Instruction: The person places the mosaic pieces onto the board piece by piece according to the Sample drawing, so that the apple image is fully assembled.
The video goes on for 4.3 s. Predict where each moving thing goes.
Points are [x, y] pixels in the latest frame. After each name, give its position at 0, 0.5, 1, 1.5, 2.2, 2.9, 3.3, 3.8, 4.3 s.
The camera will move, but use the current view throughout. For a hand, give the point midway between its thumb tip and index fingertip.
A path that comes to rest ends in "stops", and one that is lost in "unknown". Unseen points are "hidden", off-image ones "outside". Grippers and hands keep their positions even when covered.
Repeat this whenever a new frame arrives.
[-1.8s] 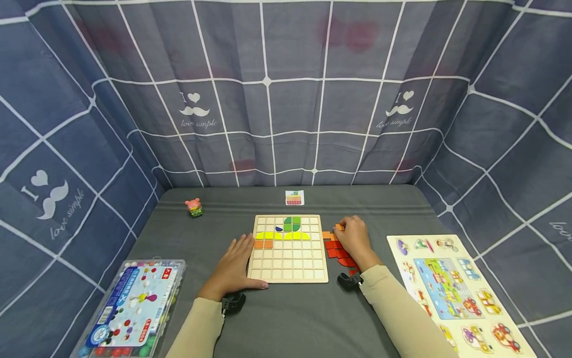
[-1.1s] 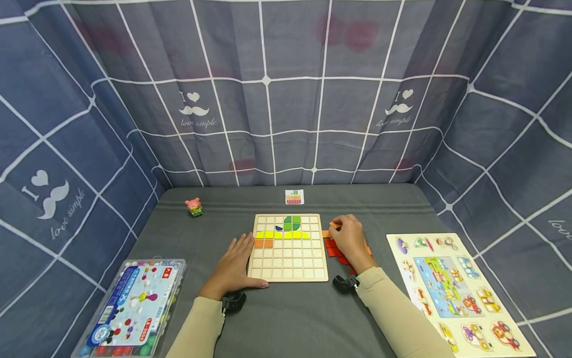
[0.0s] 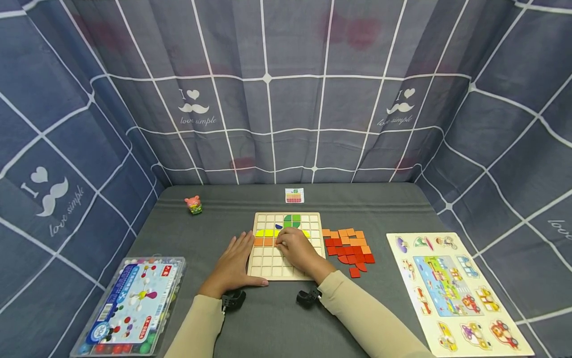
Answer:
orange square tile: [326, 233] [326, 233] [326, 233] [326, 233] [325, 232] [313, 235] [294, 241] [288, 242] [288, 242]
right hand: [273, 247] [273, 246] [307, 235] [324, 236] [323, 233] [309, 238] [290, 245] [282, 247] [297, 240]

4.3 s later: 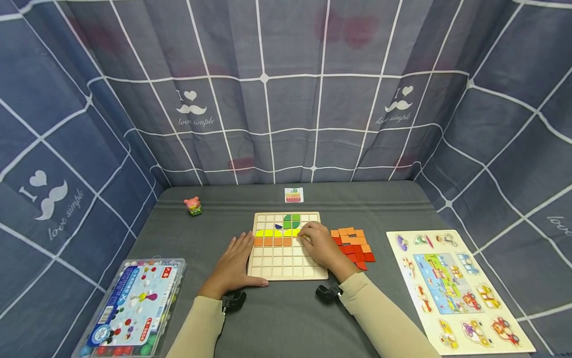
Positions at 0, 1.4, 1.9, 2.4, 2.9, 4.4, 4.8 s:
orange square tile: [335, 234] [333, 233] [308, 238] [296, 242] stops
right hand: [296, 240] [329, 234] [304, 240] [291, 247] [301, 241] [348, 233] [341, 231]

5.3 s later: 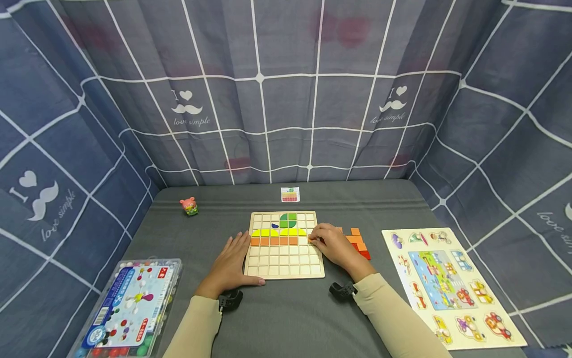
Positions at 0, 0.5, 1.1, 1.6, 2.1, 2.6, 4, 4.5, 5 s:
orange square tile: [340, 230] [340, 230] [340, 230] [337, 230] [338, 231] [338, 231] [260, 248] [255, 249] [254, 250]
right hand: [308, 243] [297, 244] [300, 244] [327, 230] [333, 231] [336, 232] [255, 251] [249, 252] [250, 254]

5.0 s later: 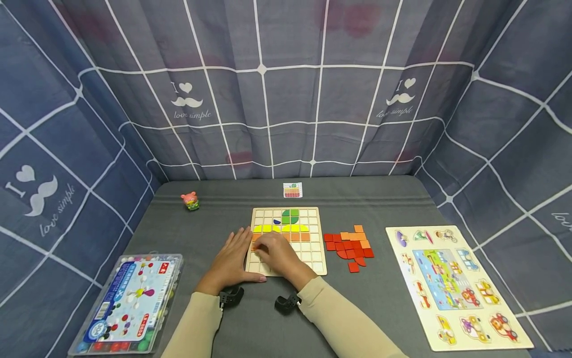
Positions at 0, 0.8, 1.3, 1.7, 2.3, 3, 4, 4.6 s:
orange square tile: [345, 236] [344, 236] [344, 236] [343, 237] [342, 235] [342, 235] [267, 245] [266, 247]
right hand: [251, 251] [319, 229] [344, 235] [342, 236] [339, 236] [339, 236] [261, 248] [259, 251]

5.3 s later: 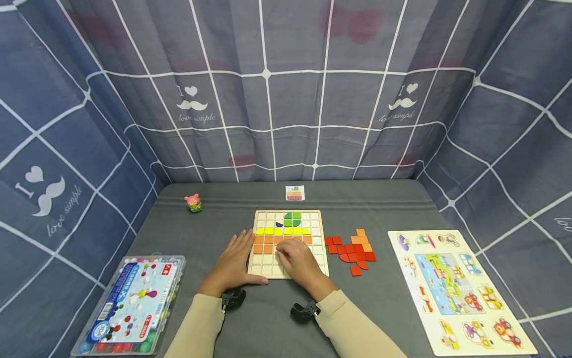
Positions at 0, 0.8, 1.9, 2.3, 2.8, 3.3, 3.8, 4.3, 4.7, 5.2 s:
orange square tile: [360, 232] [359, 232] [358, 233] [356, 236] [336, 235] [289, 246] [277, 249] stops
right hand: [274, 254] [351, 232] [358, 234] [360, 234] [332, 233] [285, 251] [270, 252] [276, 250] [316, 239] [355, 238]

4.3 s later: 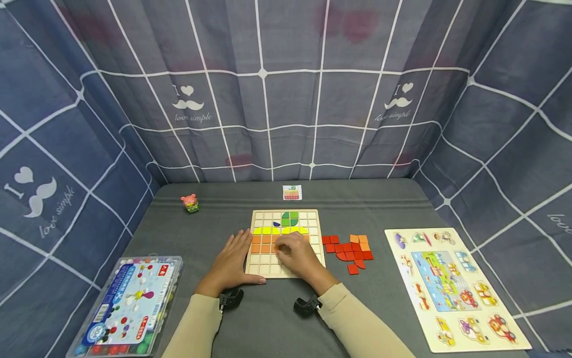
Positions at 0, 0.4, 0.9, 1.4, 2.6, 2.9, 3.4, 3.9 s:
orange square tile: [354, 239] [354, 239] [354, 238] [354, 238] [316, 238] [298, 241] [287, 248] [286, 249]
right hand: [274, 250] [314, 238] [352, 236] [352, 237] [312, 238] [294, 243] [283, 252] [279, 254]

